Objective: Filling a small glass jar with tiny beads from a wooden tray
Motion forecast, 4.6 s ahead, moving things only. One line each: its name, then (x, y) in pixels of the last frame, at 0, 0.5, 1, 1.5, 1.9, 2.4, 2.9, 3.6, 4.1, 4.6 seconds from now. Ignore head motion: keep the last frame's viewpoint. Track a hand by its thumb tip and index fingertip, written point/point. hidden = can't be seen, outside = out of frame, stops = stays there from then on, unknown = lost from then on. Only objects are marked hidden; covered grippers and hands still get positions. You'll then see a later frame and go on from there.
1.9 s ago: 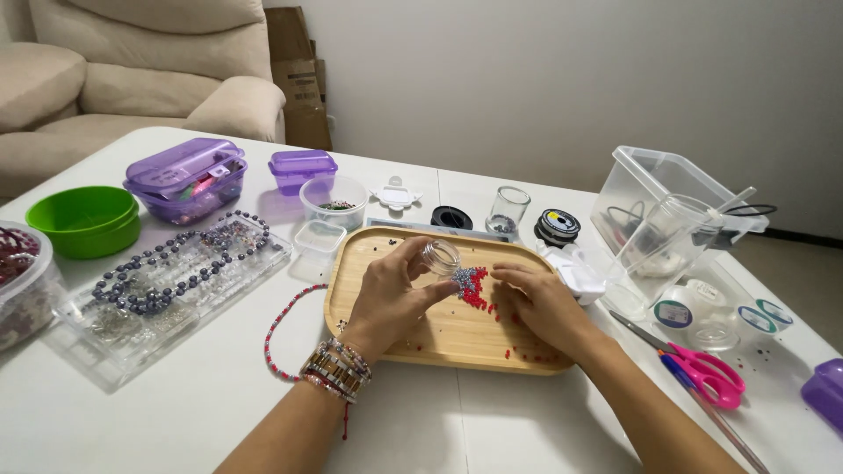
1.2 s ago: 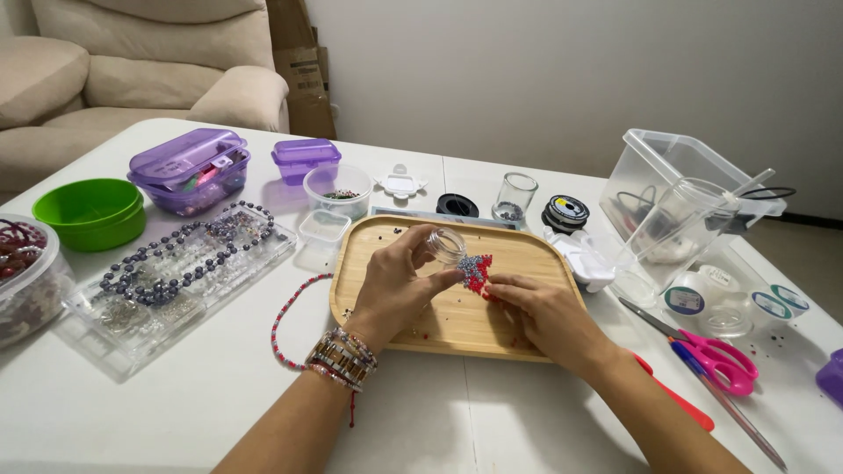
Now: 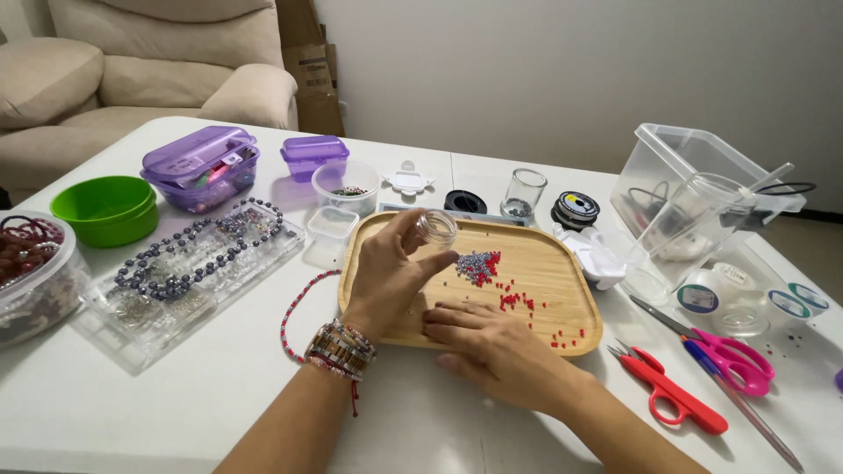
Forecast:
tiny red beads: (516, 303) (513, 298) (523, 308) (523, 320) (532, 331) (542, 337) (542, 337) (540, 337) (523, 335) (533, 337)
right hand: (436, 358)/(424, 335) (513, 365)/(494, 343) (542, 310)/(517, 293) (521, 309)/(504, 294) (534, 297)/(513, 286) (522, 278)/(500, 270) (516, 279)/(496, 275) (527, 290)/(502, 286) (530, 332)/(508, 319) (546, 340)/(533, 329)

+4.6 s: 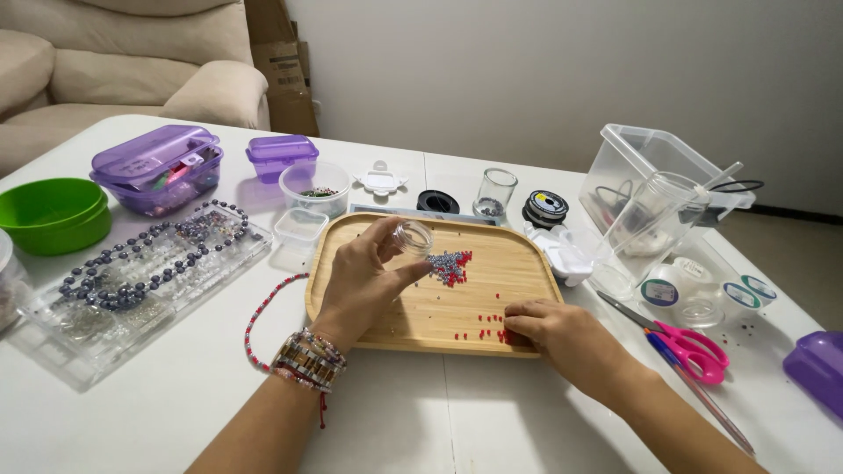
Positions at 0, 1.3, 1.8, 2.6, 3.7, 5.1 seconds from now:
small clear glass jar: (406, 241) (427, 255) (428, 254) (425, 259) (426, 256) (435, 261)
tiny red beads: (503, 334) (505, 331) (505, 331) (529, 332) (530, 331) (521, 253)
left hand: (433, 267)/(411, 222) (450, 282)/(434, 239) (445, 281)/(430, 238) (449, 278)/(435, 244) (450, 278)/(435, 244) (457, 289)/(439, 242)
right hand: (515, 336)/(503, 326) (440, 248)/(432, 253) (490, 289)/(472, 282) (526, 313)/(505, 292) (511, 327)/(528, 340) (544, 219)/(538, 240)

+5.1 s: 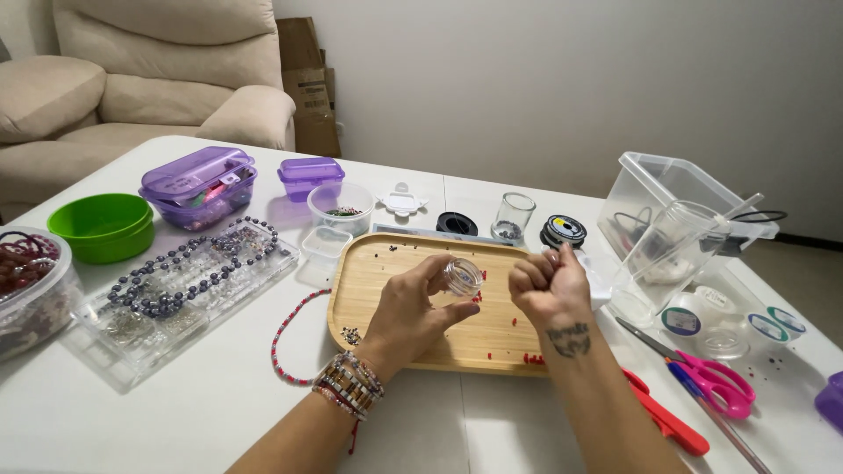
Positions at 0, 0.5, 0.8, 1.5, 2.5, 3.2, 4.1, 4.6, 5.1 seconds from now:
small clear glass jar: (457, 282) (470, 282) (472, 283) (426, 258) (438, 274) (444, 284) (227, 197) (242, 198) (249, 196)
tiny red beads: (540, 276) (515, 259) (515, 262) hidden hidden (433, 322) (241, 235) hidden hidden
left hand: (478, 309)/(461, 263) (493, 304)/(474, 259) (495, 306)/(476, 257) (459, 273)/(434, 231) (462, 293)/(442, 246) (469, 296)/(455, 256) (269, 182)/(221, 163) (282, 190)/(237, 166) (288, 192)/(244, 167)
right hand: (563, 244)/(557, 264) (558, 209)/(530, 230) (565, 206)/(518, 226) (480, 241)/(473, 233) (446, 247)/(445, 249) (440, 219)/(427, 234) (410, 247)/(404, 241) (331, 243)/(335, 242) (321, 233)/(329, 234)

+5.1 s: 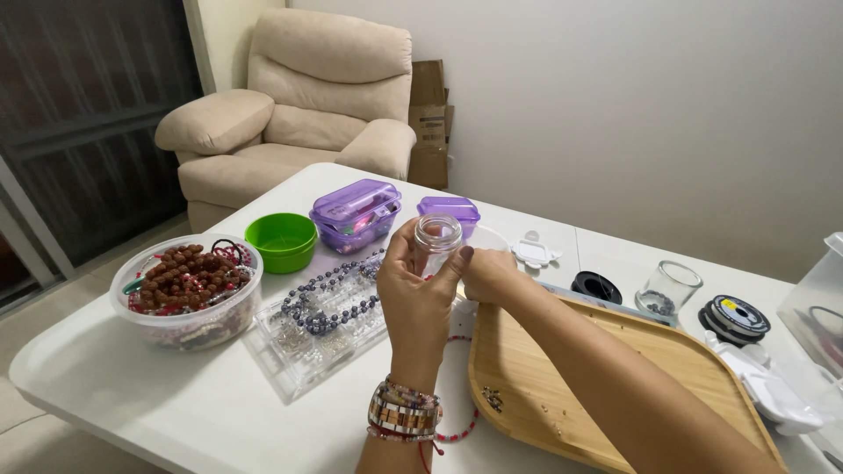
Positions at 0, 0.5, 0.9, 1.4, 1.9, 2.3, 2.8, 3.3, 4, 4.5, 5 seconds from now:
small clear glass jar: (436, 248) (461, 258) (585, 321) (642, 377) (632, 380) (635, 379) (642, 379) (639, 387) (621, 389) (631, 378) (651, 389)
tiny red beads: hidden hidden (559, 343) (618, 391) (610, 393) (605, 393) (609, 394) (608, 407) (607, 425) (619, 394) (630, 400)
left hand: (475, 249)/(434, 218) (500, 269)/(459, 231) (621, 351)/(594, 287) (679, 416)/(657, 354) (670, 417)/(648, 347) (668, 416)/(650, 349) (672, 419)/(657, 354) (675, 418)/(660, 350) (631, 423)/(637, 380) (659, 425)/(650, 361) (674, 441)/(674, 368)
right hand: (461, 277)/(467, 279) (486, 247)/(482, 246) (602, 311)/(592, 312) outside outside outside (748, 427)/(738, 426) (654, 365)/(650, 358) outside outside/(828, 473) (691, 380)/(685, 380)

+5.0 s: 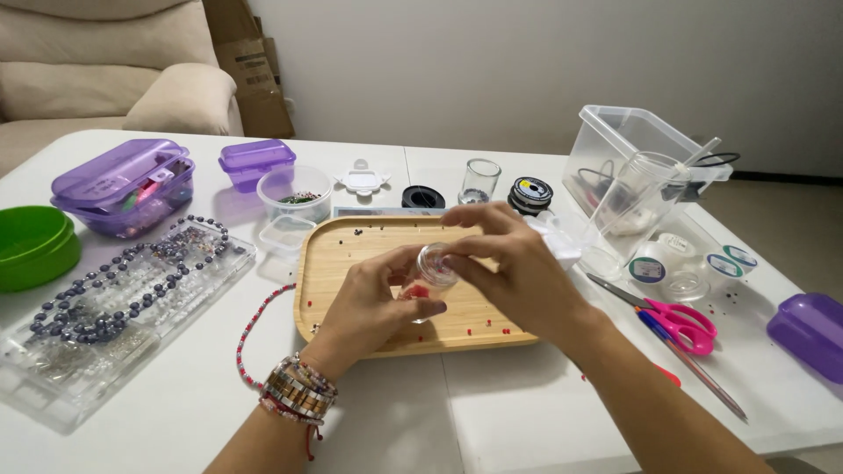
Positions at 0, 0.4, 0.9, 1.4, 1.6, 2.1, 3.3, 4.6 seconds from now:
small clear glass jar: (429, 276) (396, 250) (356, 236) (346, 231) (389, 252) (337, 228) (402, 264) (422, 271)
tiny red beads: (415, 292) (395, 287) (357, 274) (348, 270) (368, 269) (321, 256) (376, 282) (399, 287)
left hand: (450, 313)/(446, 252) (415, 272)/(409, 232) (377, 256)/(361, 208) (370, 252)/(346, 207) (406, 280)/(383, 221) (364, 261)/(342, 207) (409, 294)/(401, 238) (433, 305)/(422, 251)
right hand: (447, 258)/(443, 260) (603, 393)/(572, 375) (604, 402)/(580, 390) (583, 402)/(578, 395) (516, 285)/(517, 277) (361, 203)/(342, 189) (424, 255)/(424, 244) (482, 240)/(483, 235)

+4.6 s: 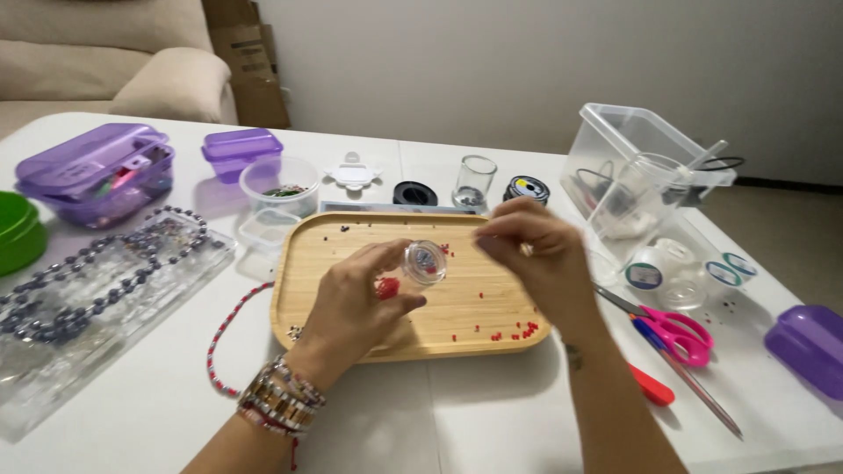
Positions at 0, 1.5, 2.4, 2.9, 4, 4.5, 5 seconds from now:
small clear glass jar: (412, 270) (406, 268) (405, 268) (412, 274) (408, 269) (396, 261) (399, 264)
wooden tray: (412, 284) (388, 290) stops
tiny red beads: (387, 287) (394, 284) (395, 285) (391, 292) (384, 291) (370, 284) (373, 286)
left hand: (422, 306)/(413, 250) (417, 297)/(402, 244) (418, 294)/(404, 242) (426, 307)/(409, 248) (419, 306)/(408, 246) (409, 291)/(391, 236) (410, 295)/(395, 240)
right hand: (475, 240)/(476, 234) (534, 338)/(521, 279) (532, 356)/(540, 357) (524, 328)/(526, 325) (453, 254)/(454, 256) (453, 317)/(444, 316) (438, 341)/(439, 342)

